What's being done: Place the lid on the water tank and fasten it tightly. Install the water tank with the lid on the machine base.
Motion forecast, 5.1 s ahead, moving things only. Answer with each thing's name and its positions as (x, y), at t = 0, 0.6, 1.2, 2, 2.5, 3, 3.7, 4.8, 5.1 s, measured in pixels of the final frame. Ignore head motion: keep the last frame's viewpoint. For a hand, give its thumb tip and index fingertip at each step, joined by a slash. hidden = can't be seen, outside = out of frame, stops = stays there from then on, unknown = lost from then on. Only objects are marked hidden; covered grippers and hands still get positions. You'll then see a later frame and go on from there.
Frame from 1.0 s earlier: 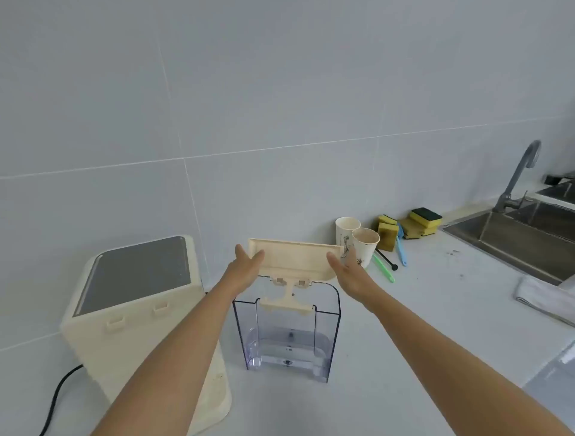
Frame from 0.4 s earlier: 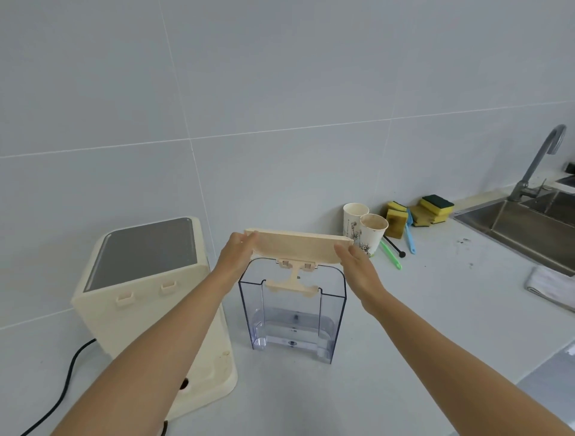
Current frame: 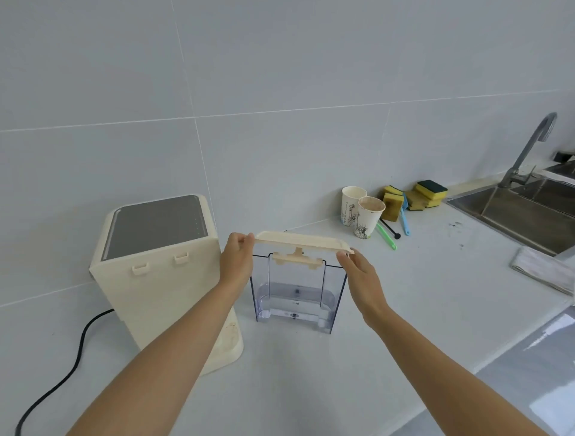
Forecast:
cream plastic tank lid: (301, 240) (297, 249) (297, 248) (309, 260) (302, 263) (298, 263) (296, 261) (305, 262) (303, 263)
clear plastic water tank: (297, 293) (297, 293) (301, 294) (313, 321) (292, 321) (304, 312) (305, 307) (302, 310) (301, 311)
left hand: (249, 233)/(250, 242) (250, 254)/(233, 249) (283, 247)/(246, 270) (293, 243)/(302, 247) (305, 242)/(305, 236) (302, 274)/(249, 253) (295, 279)/(256, 276) (286, 301)/(264, 261) (289, 313)/(263, 279)
right hand: (340, 251)/(334, 245) (343, 256)/(362, 247) (325, 237)/(332, 236) (321, 272)/(341, 288) (298, 283)/(321, 299) (310, 227)/(322, 213) (314, 237)/(315, 237) (320, 312)/(333, 269) (322, 316)/(333, 284)

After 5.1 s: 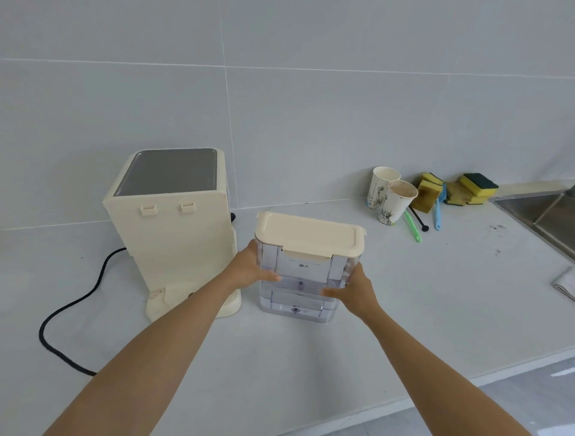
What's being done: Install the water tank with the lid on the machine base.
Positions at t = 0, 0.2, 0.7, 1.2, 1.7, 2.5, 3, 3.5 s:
cream plastic tank lid: (311, 235) (308, 235) (194, 193) (171, 191) (171, 191) (178, 212) stops
clear plastic water tank: (303, 282) (302, 282) (197, 250) (176, 255) (173, 253) (179, 266) stops
left hand: (286, 281)/(269, 243) (280, 279)/(265, 243) (165, 256)/(146, 225) (145, 262)/(133, 231) (141, 260)/(131, 230) (147, 273)/(142, 241) (148, 273)/(145, 244) (152, 274)/(138, 246)
right hand: (319, 291)/(339, 262) (320, 294)/(337, 262) (220, 257)/(238, 212) (199, 260)/(210, 222) (193, 256)/(205, 215) (197, 272)/(215, 230) (199, 274)/(218, 235) (198, 271)/(222, 238)

